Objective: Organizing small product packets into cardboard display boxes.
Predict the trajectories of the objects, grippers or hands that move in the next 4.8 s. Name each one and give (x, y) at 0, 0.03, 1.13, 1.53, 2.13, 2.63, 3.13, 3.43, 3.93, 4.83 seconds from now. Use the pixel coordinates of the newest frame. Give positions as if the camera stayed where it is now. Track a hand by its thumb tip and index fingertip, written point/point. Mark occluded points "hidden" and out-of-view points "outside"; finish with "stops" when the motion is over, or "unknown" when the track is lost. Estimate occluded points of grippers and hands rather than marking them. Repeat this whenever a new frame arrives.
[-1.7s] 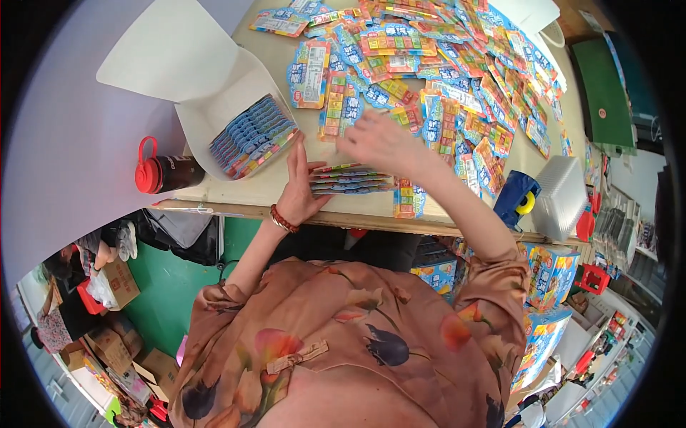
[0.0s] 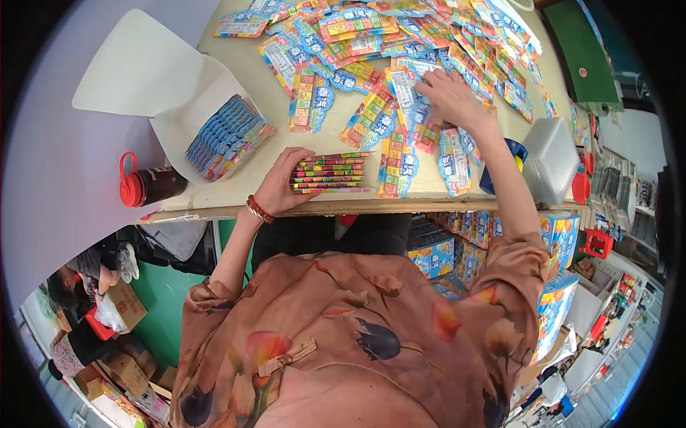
colorful candy packet: (454, 162) (454, 162) (454, 162) (454, 162) (444, 165) (357, 131) hidden hidden hidden hidden
colorful candy packet: (405, 96) (405, 96) (381, 89) (321, 149) hidden hidden hidden hidden hidden hidden
left hand: (317, 193)/(313, 153) (316, 193)/(313, 153) (315, 192)/(312, 145) (319, 194)/(301, 131) (311, 193)/(314, 140) (312, 196)/(307, 145) (322, 197)/(287, 122) (323, 193)/(294, 124) (315, 199)/(285, 132) (309, 201)/(287, 132)
right hand: (434, 102)/(420, 88) (436, 105)/(424, 90) (405, 108)/(371, 96) (325, 149)/(327, 143) (450, 174)/(453, 163) (383, 115)/(379, 111) (374, 125)/(346, 142) (388, 146)/(376, 126) (389, 163)/(373, 139) (367, 172)/(370, 140)

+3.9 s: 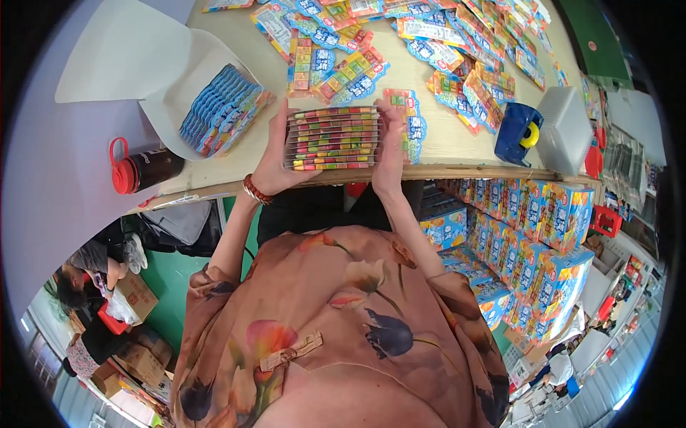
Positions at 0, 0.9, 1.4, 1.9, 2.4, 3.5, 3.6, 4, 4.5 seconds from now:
stack of colorful candy packets: (332, 138) (332, 139) (332, 139) (332, 137) (334, 139) (261, 122) (200, 99) (188, 78) (198, 74)
left hand: (321, 168)/(284, 99) (315, 171)/(286, 99) (317, 171)/(284, 99) (317, 172)/(282, 98) (318, 171)/(286, 99) (244, 163)/(199, 120) (200, 138)/(145, 107) (195, 100)/(152, 79) (207, 94)/(163, 64)
right hand: (399, 126)/(380, 102) (376, 136)/(376, 103) (377, 133)/(376, 105) (374, 125)/(375, 105) (376, 127)/(377, 106) (304, 131)/(281, 65) (251, 98)/(209, 38) (218, 79)/(188, 39) (199, 95)/(174, 63)

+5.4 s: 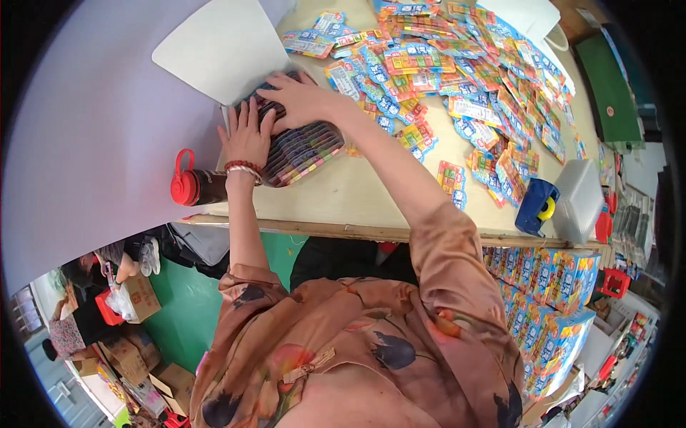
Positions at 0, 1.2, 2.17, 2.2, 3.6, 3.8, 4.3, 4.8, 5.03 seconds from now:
stack of colorful candy packets: (274, 109) (402, 152) (411, 146) (411, 146) (411, 146) (411, 146) (411, 146) (411, 146) hidden
blue and white cardboard display box: (289, 134) (395, 176) (388, 174) (389, 174) (393, 158) (391, 157) (394, 152) (396, 150) (401, 158)
left hand: (269, 117)/(247, 100) (346, 165)/(328, 130) (340, 182)/(345, 153) (341, 181)/(345, 153) (380, 222)/(391, 200) (377, 221)/(388, 200) (358, 119)/(354, 90) (381, 84)/(384, 78) (368, 86)/(383, 90)
right hand: (272, 126)/(260, 85) (416, 132)/(404, 114) (359, 132)/(359, 122) (361, 132)/(361, 122) (400, 194)/(454, 169) (419, 167)/(456, 157) (445, 117)/(444, 129) (441, 125)/(445, 113) (447, 144)/(439, 125)

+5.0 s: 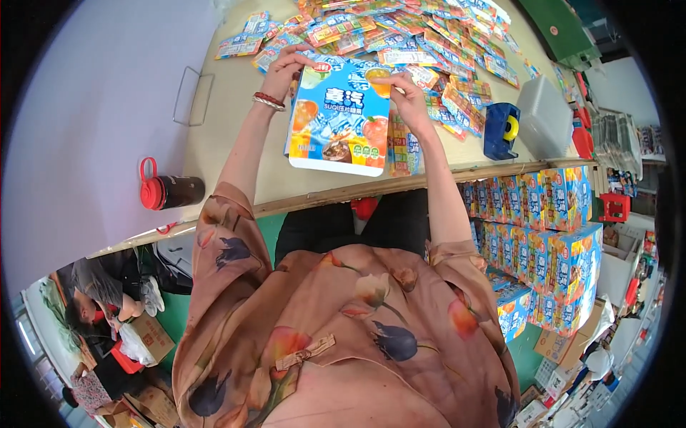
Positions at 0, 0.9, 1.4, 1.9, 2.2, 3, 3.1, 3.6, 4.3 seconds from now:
blue and white cardboard display box: (341, 113) (336, 111) (338, 111) (336, 110) (340, 107) (349, 104) stops
strip of clear tape: hidden hidden hidden hidden hidden (510, 160) (504, 162) (414, 173) (357, 157)
left hand: (300, 63)/(314, 62) (292, 153)/(295, 117) (297, 162)/(297, 138) (317, 166)/(335, 150) (325, 157)/(339, 147) (335, 157)/(348, 145) (336, 157)/(349, 145) (348, 155)/(358, 138) (343, 158)/(364, 140)
right hand: (388, 93)/(373, 76) (362, 167)/(364, 136) (361, 175)/(359, 148) (358, 169)/(342, 156) (396, 154)/(399, 144) (512, 161)/(507, 166) (505, 163)/(500, 167) (427, 158)/(423, 162) (359, 159)/(354, 165)

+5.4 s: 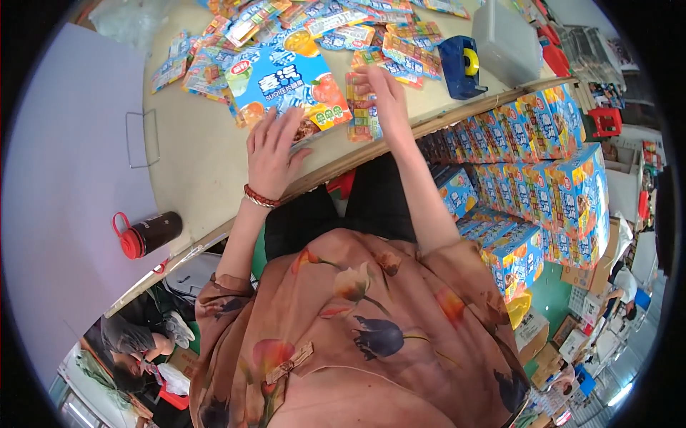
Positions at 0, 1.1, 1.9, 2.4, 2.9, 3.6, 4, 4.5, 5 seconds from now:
blue and white cardboard display box: (287, 89) (460, 200) (453, 208) (460, 202) (451, 198) stops
blue and white cardboard display box: hidden outside outside outside outside outside outside (196, 144) (197, 155)
left hand: (302, 144)/(290, 111) (442, 206)/(445, 179) (427, 207)/(441, 192) (439, 215)/(450, 205) (356, 176)/(366, 159) (184, 3)/(160, 4) (142, 105)/(113, 120) (220, 190)/(199, 172) (339, 156)/(311, 118)
right hand: (372, 69)/(358, 72) (465, 222)/(463, 224) (446, 213)/(466, 216) (448, 203)/(466, 204) (509, 58)/(511, 46) outside (203, 9)/(191, 12) (239, 190)/(234, 184) (394, 88)/(407, 52)

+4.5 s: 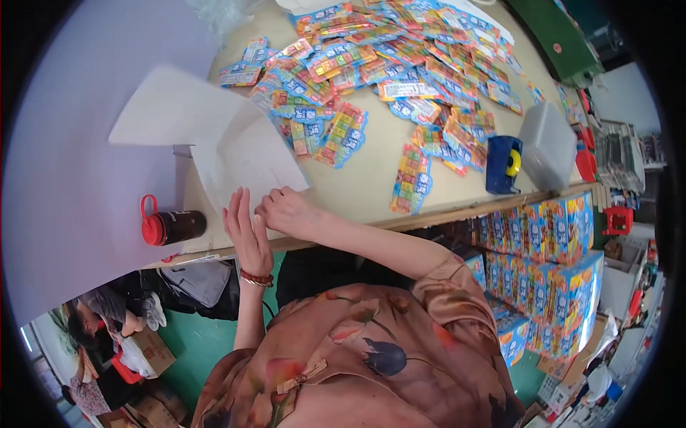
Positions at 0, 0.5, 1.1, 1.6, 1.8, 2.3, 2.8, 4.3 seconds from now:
colorful candy packet: (412, 179) (412, 179) (371, 149) (372, 175) (379, 179) (389, 159) (388, 191) (372, 207)
colorful candy packet: hidden hidden (417, 160) (442, 171) (440, 176) (392, 161) (389, 187) (372, 203)
colorful candy packet: hidden hidden (431, 138) (429, 141) (429, 141) (429, 141) (416, 141) (380, 196)
left hand: (258, 216)/(243, 191) (375, 219)/(362, 179) (359, 179)/(345, 139) (366, 196)/(348, 177) (375, 201)/(357, 179) (381, 204)/(361, 163) (366, 198)/(368, 171) (356, 212)/(353, 186)
right hand: (272, 218)/(268, 211) (437, 167)/(460, 138) (424, 182)/(424, 156) (454, 188)/(448, 181) (446, 183)/(445, 184) (389, 183)/(399, 164) (434, 147)/(433, 125) (404, 161)/(396, 155)

